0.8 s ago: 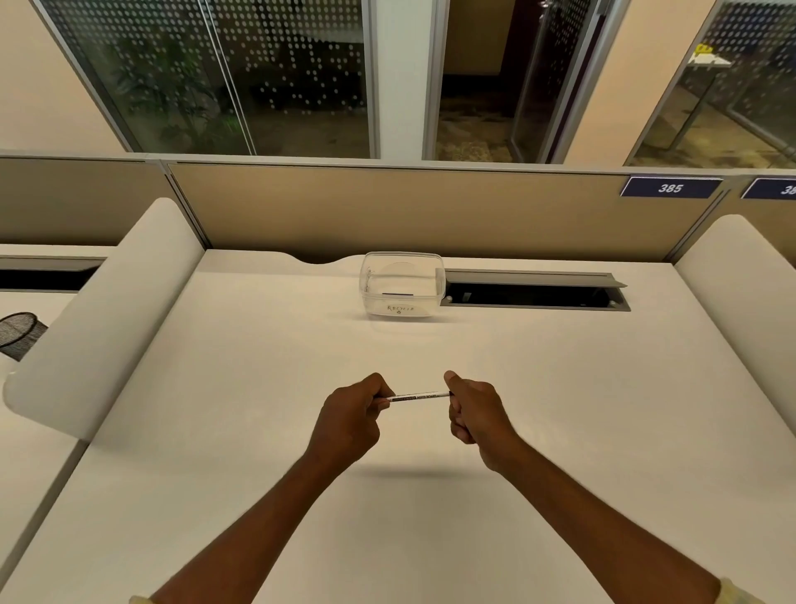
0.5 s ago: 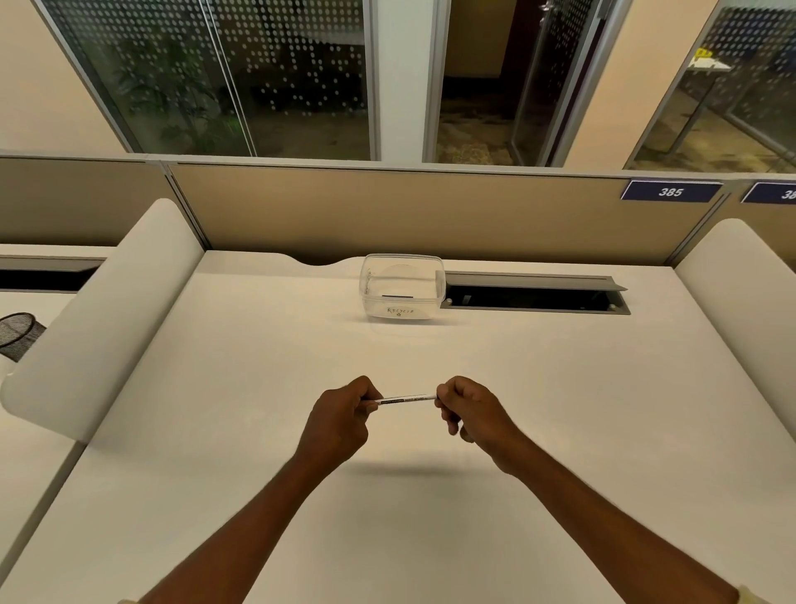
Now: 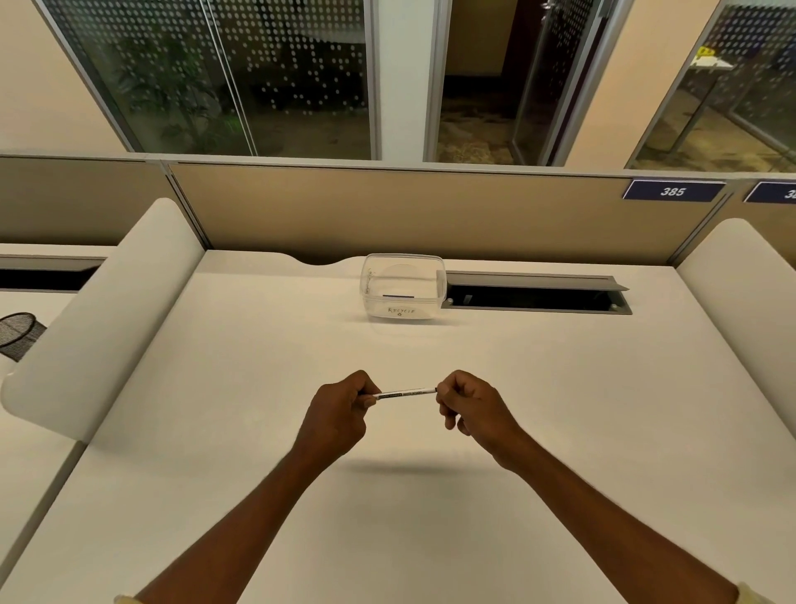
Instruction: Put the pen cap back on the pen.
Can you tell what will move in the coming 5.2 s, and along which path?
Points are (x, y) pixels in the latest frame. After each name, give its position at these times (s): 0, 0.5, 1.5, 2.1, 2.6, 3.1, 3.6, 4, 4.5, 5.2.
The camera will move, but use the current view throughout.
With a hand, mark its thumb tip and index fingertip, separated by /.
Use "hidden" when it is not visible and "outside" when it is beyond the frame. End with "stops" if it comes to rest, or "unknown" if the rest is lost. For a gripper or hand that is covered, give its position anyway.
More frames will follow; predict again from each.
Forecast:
white pen with black cap: (405, 394) (414, 398) (399, 406) (397, 395) (405, 398) (403, 395) (405, 395) (403, 394) (410, 393) (422, 371)
left hand: (360, 400)/(369, 404) (368, 403)/(377, 408) (353, 410)/(362, 416) (351, 402)/(361, 407) (357, 404)/(369, 407) (359, 402)/(367, 408) (358, 402)/(369, 406) (357, 400)/(366, 407) (360, 397)/(372, 400) (386, 375)/(394, 380)
right hand: (443, 391)/(445, 406) (445, 383)/(468, 408) (434, 401)/(440, 414) (437, 386)/(434, 409) (452, 401)/(447, 410) (448, 391)/(443, 396) (452, 391)/(444, 401) (445, 391)/(442, 390) (453, 391)/(450, 398) (458, 369)/(451, 365)

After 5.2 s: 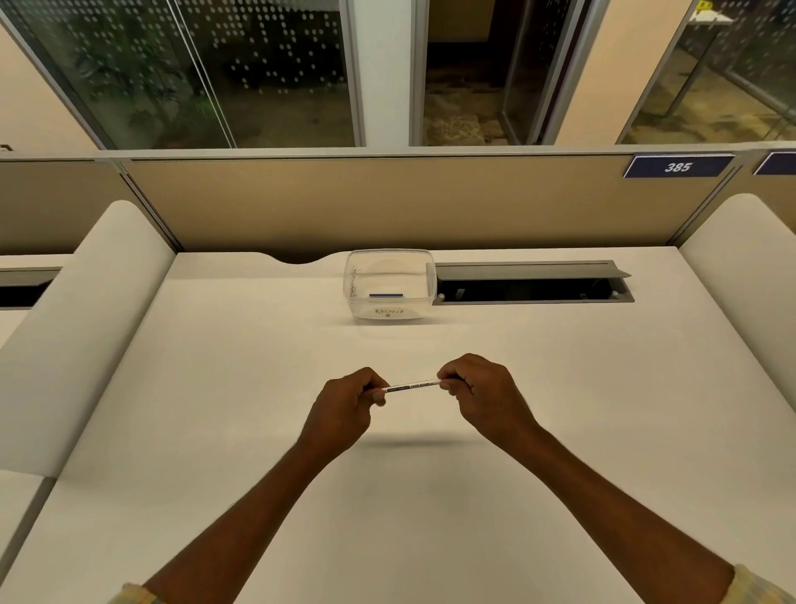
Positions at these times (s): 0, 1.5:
white pen with black cap: (412, 386) (415, 364)
left hand: (373, 392)/(382, 398) (374, 367)/(384, 359)
right hand: (451, 382)/(443, 379) (452, 365)/(449, 364)

